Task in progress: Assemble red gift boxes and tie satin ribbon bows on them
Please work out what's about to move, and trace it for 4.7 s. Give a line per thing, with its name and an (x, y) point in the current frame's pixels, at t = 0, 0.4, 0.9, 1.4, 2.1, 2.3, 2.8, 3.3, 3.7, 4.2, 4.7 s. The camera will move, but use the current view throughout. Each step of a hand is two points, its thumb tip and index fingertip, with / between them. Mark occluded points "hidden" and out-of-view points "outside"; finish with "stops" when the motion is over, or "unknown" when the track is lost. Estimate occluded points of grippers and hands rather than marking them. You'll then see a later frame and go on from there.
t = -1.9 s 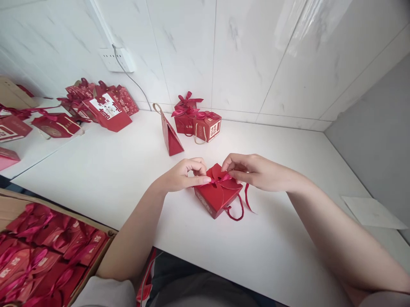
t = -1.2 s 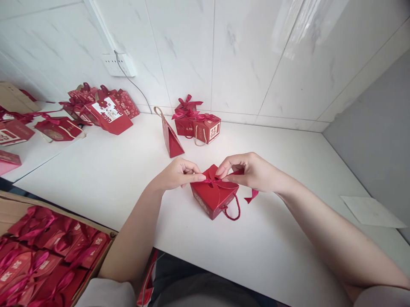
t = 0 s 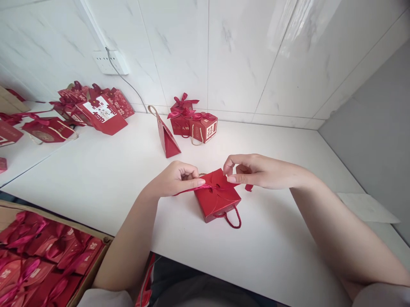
red square gift box with cord handle: (217, 196) (214, 196) (213, 196) (214, 193) (214, 199) (210, 191) (207, 195) stops
red satin ribbon: (213, 186) (214, 187) (213, 186) (213, 185) (211, 183) (207, 183) (206, 185) (206, 187) stops
left hand: (205, 182)/(193, 189) (206, 183)/(192, 188) (203, 186)/(199, 190) (203, 186)/(195, 192) (193, 187)/(189, 192) (189, 184)/(176, 190) (185, 192)/(166, 197) (184, 200)/(174, 201) (188, 191)/(183, 198) (196, 187)/(178, 190) (196, 189)/(178, 192)
right hand: (229, 180)/(231, 181) (224, 186)/(243, 196) (227, 186)/(231, 192) (228, 181)/(234, 188) (231, 180)/(234, 184) (229, 182)/(235, 188) (230, 185)/(243, 190) (233, 190)/(243, 194) (223, 184)/(238, 188) (218, 187)/(237, 186) (218, 187)/(236, 187)

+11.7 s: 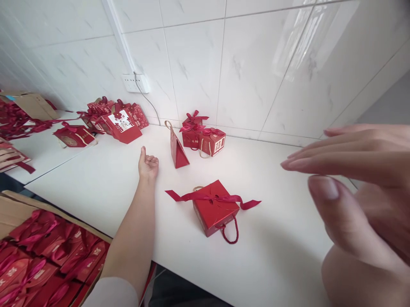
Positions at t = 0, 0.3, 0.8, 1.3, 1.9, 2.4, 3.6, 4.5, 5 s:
red square gift box with cord handle: (215, 207) (215, 207) (215, 207) (217, 208) (215, 208) (213, 197) (215, 205) (221, 203) (221, 195)
red satin ribbon: (213, 198) (213, 198) (213, 198) (214, 199) (213, 192) (211, 187) (220, 191) (222, 184) (220, 176)
left hand: (138, 147)/(145, 156) (142, 144)/(147, 153) (195, 186)/(192, 181) (194, 204)/(185, 199) (196, 195)/(186, 197) (193, 193)/(191, 198) (209, 195)/(208, 195) (218, 189)/(219, 189) (219, 185)/(220, 183)

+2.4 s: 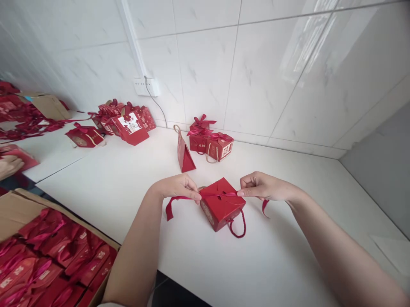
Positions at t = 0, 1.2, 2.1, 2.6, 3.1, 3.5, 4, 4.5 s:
red square gift box with cord handle: (222, 205) (225, 213) (231, 211) (231, 203) (230, 203) (229, 202) (228, 202) (230, 205)
red satin ribbon: (220, 194) (230, 198) (233, 191) (230, 183) (232, 191) (232, 189) (233, 190) (229, 190)
left hand: (202, 199)/(199, 204) (220, 203)/(218, 203) (229, 196)/(229, 196) (230, 193)/(230, 190) (230, 195)/(229, 191) (228, 195)/(228, 192) (229, 194)/(228, 191) (232, 195)/(232, 193)
right hand: (239, 195)/(251, 197) (244, 195)/(249, 200) (246, 194)/(241, 194) (237, 182)/(234, 185) (241, 189)/(243, 200) (240, 183)/(244, 193) (246, 191)/(240, 194) (236, 193)/(228, 193)

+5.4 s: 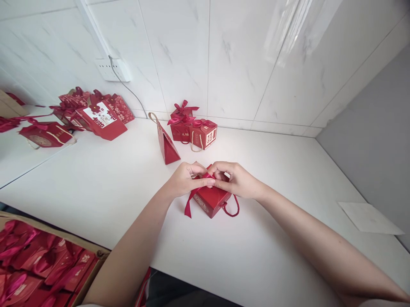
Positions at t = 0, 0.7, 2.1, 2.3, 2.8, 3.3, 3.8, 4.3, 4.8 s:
red square gift box with cord handle: (211, 194) (212, 194) (213, 196) (212, 196) (205, 193) (206, 196) (208, 204) (209, 200) (207, 200)
red satin ribbon: (209, 178) (211, 181) (211, 184) (210, 182) (206, 184) (205, 186) (206, 190) stops
left hand: (215, 181)/(211, 186) (213, 180)/(214, 184) (213, 181)/(211, 178) (213, 180)/(210, 179) (190, 165)/(196, 161) (193, 186)/(176, 187) (191, 195)/(173, 196) (191, 192)/(178, 198) (190, 193)/(189, 199)
right hand: (210, 183)/(211, 182) (214, 185)/(219, 182) (212, 179)/(218, 183) (211, 185)/(214, 185) (239, 185)/(240, 186) (215, 190)/(224, 192) (224, 188)/(231, 189) (224, 188)/(235, 192) (220, 195)/(227, 198)

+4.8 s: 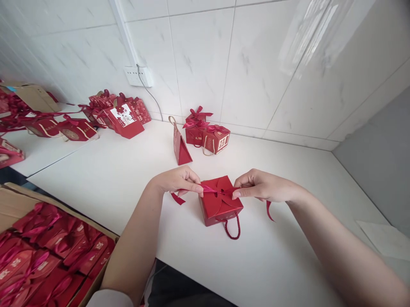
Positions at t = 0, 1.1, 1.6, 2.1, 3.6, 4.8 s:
red square gift box with cord handle: (220, 200) (218, 202) (218, 202) (218, 202) (224, 194) (223, 193)
red satin ribbon: (218, 190) (214, 193) (214, 193) (216, 192) (223, 184) (223, 177)
right hand: (235, 195)/(240, 200) (231, 194)/(235, 197) (230, 194)/(234, 197) (230, 193)/(234, 196) (240, 184)/(252, 187) (231, 181)/(223, 180)

